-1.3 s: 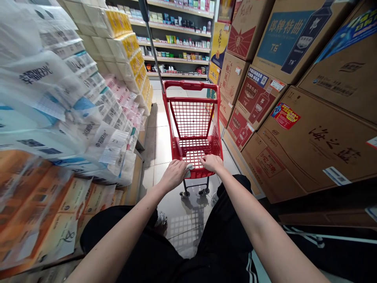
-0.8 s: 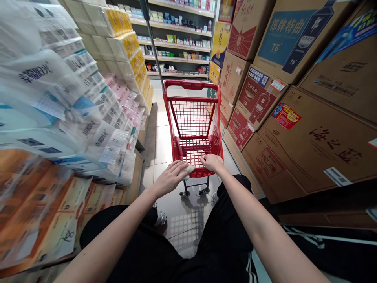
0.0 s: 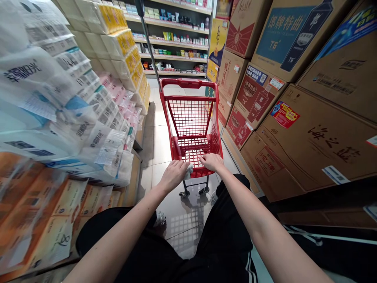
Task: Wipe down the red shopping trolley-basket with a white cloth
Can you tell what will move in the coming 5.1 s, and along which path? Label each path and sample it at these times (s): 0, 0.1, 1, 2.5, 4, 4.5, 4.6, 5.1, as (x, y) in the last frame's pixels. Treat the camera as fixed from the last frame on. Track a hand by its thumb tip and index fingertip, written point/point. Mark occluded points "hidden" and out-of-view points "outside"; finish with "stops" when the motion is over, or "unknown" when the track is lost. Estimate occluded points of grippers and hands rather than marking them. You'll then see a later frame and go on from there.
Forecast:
red shopping trolley: (191, 132) (192, 132) (191, 133) (190, 133) (166, 135) (166, 135) (167, 135) (170, 134)
white cloth: (189, 168) (190, 170) (196, 174) (192, 176) (183, 181) (192, 177) stops
left hand: (188, 169)/(190, 165) (188, 171)/(191, 167) (195, 175)/(198, 172) (191, 173)/(190, 174) (183, 178)/(185, 178) (191, 176)/(193, 176) (194, 176)/(196, 175) (193, 174)/(196, 174)
right hand: (202, 157)/(206, 163) (203, 157)/(207, 163) (209, 156)/(212, 161) (203, 156)/(206, 163) (193, 157)/(196, 161) (195, 153)/(200, 159) (198, 152)/(202, 158) (202, 153)/(206, 157)

